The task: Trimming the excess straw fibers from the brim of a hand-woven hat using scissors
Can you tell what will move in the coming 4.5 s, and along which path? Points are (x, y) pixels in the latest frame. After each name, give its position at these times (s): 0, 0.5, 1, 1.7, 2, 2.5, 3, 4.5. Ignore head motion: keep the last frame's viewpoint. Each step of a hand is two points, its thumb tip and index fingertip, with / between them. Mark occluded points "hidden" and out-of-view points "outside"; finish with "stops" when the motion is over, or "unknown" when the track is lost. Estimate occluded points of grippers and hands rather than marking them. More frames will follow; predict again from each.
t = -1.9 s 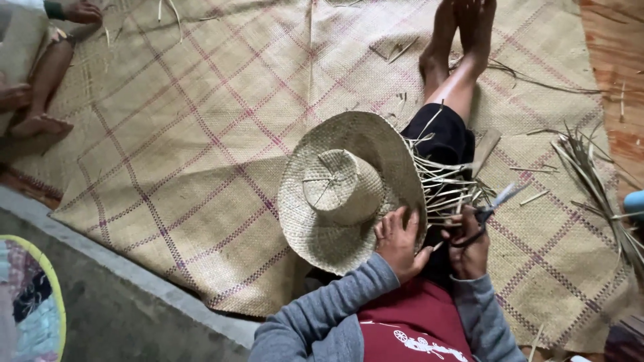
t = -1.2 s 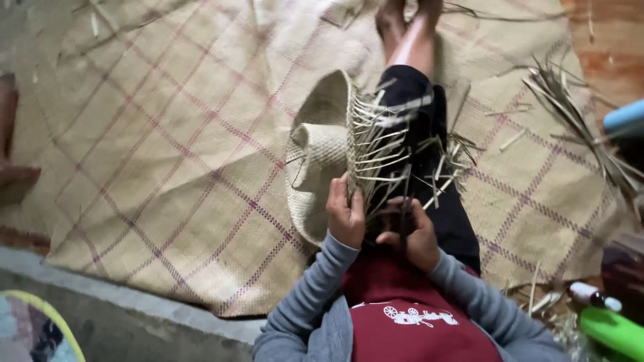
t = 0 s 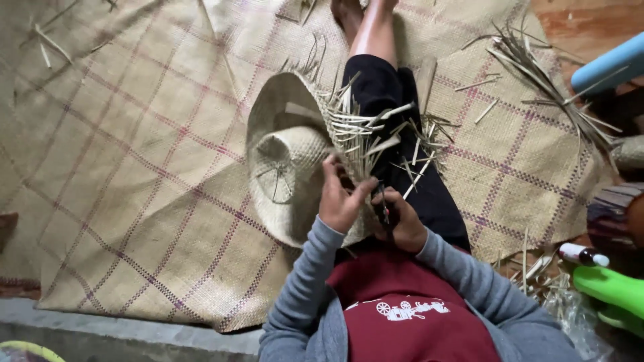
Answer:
woven straw hat: (305, 161) (301, 168) (299, 177) stops
black-handled scissors: (384, 208) (378, 215) (428, 211) (417, 223) (417, 224) (416, 224) (415, 225) (413, 219)
left hand: (369, 173)/(346, 154) (319, 151)/(311, 139) (335, 192)/(332, 185) (329, 193)/(327, 183) (332, 194)/(326, 185) (332, 194)/(328, 188) (334, 193)/(331, 188) (357, 199)/(338, 178)
right hand: (368, 230)/(373, 201) (369, 239)/(367, 207) (420, 245)/(427, 209) (416, 256)/(417, 233) (418, 256)/(419, 236) (414, 256)/(415, 237) (415, 254)/(417, 235) (415, 247)/(420, 227)

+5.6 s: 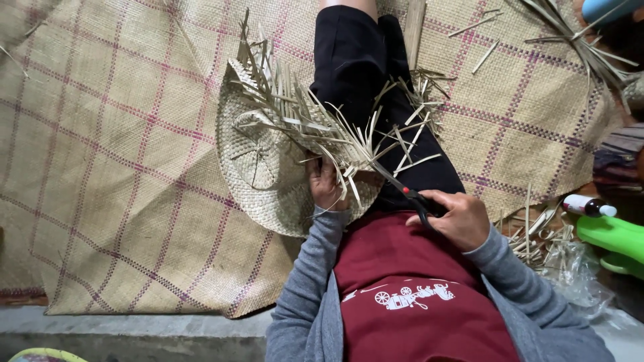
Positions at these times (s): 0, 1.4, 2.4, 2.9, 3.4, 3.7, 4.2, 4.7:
right hand: (414, 219)/(420, 197) (419, 217)/(425, 188) (415, 210)/(422, 184) (417, 213)/(425, 190) (423, 204)/(424, 184) (422, 203)/(423, 185) (415, 217)/(417, 198) (418, 203)/(426, 174)

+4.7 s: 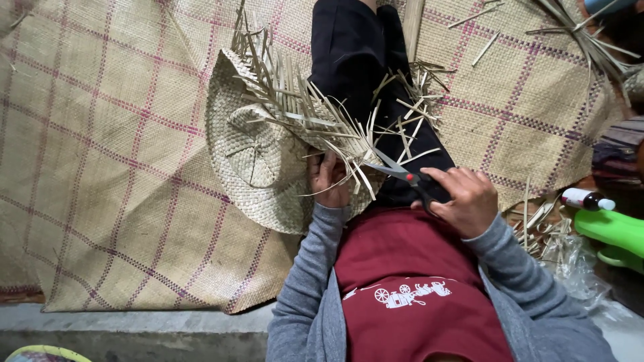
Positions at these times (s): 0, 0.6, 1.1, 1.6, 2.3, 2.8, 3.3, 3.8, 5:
left hand: (328, 154)/(322, 148) (328, 148)/(327, 148) (338, 134)/(332, 139) (334, 137)/(330, 144) (331, 138)/(326, 149) (330, 138)/(326, 150) (335, 138)/(331, 148) (334, 139)/(330, 147) (356, 130)/(349, 135)
right hand: (416, 199)/(425, 170) (411, 208)/(417, 180) (414, 206)/(420, 183) (412, 208)/(412, 190) (410, 201)/(414, 184) (411, 210)/(417, 182) (406, 200)/(415, 180) (407, 198)/(414, 181) (414, 196)/(423, 174)

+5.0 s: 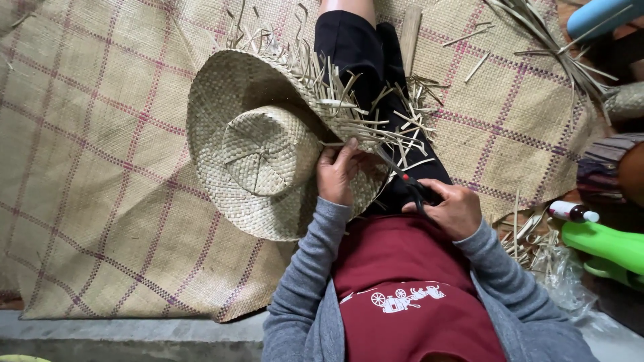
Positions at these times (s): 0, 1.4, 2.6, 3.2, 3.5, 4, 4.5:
black-handled scissors: (406, 179) (411, 185) (404, 174) (444, 151) (433, 151) (395, 135) (365, 159)
left hand: (355, 140)/(348, 145) (351, 139)/(344, 144) (355, 137)/(349, 143) (347, 139)/(342, 145) (337, 137)/(332, 147) (351, 126)/(344, 132) (342, 127)/(319, 115)
right hand: (410, 206)/(418, 185) (411, 212)/(411, 192) (406, 201)/(414, 180) (433, 167)/(427, 157) (417, 169)/(421, 150) (378, 159)/(386, 127) (348, 181)/(356, 155)

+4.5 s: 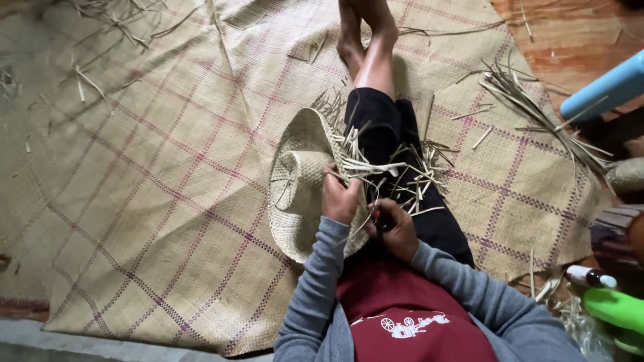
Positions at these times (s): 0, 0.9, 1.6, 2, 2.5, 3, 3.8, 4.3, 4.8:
woven straw hat: (314, 187) (320, 199) (323, 189) (314, 199) (318, 201) (312, 195) (320, 188) (320, 197) (313, 201)
black-handled scissors: (378, 209) (409, 212) (414, 196) (421, 187) (416, 198) (401, 198) (428, 210) (403, 231) (421, 253)
left hand: (360, 179)/(343, 169) (358, 181)/(357, 185) (377, 187)/(383, 186) (370, 183)/(372, 186) (365, 192)/(370, 198) (369, 201)/(363, 191) (383, 197)/(365, 176) (369, 194)/(356, 178) (351, 192)/(354, 191)
right hand: (362, 228)/(371, 206) (394, 228)/(402, 205) (396, 216)/(408, 182) (399, 198)/(409, 182) (401, 201)/(410, 187) (386, 210)/(396, 188) (417, 210)/(422, 197) (381, 240)/(394, 218) (422, 286)/(425, 253)

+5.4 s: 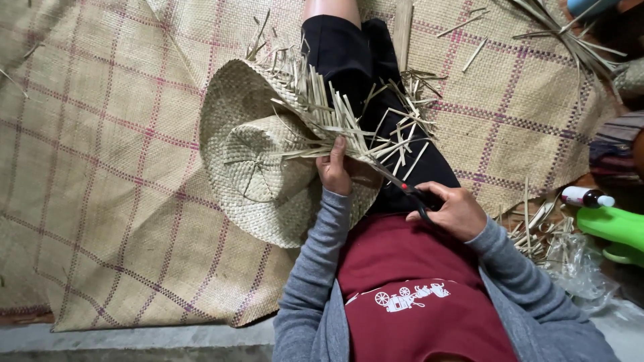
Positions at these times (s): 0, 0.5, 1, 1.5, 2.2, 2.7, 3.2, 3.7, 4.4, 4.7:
left hand: (342, 143)/(338, 134) (348, 148)/(345, 140) (354, 146)/(353, 142) (347, 145)/(351, 149) (340, 154)/(336, 145) (334, 157)/(327, 146) (336, 157)/(330, 148) (341, 155)/(330, 143) (338, 156)/(328, 145) (325, 159)/(322, 149)
right hand: (411, 219)/(416, 192) (410, 210)/(411, 188) (407, 210)/(409, 192) (411, 219)/(411, 195) (413, 228)/(413, 202) (414, 231)/(414, 202) (405, 224)/(406, 200) (404, 222)/(406, 203) (406, 221)/(408, 203) (415, 236)/(416, 203)

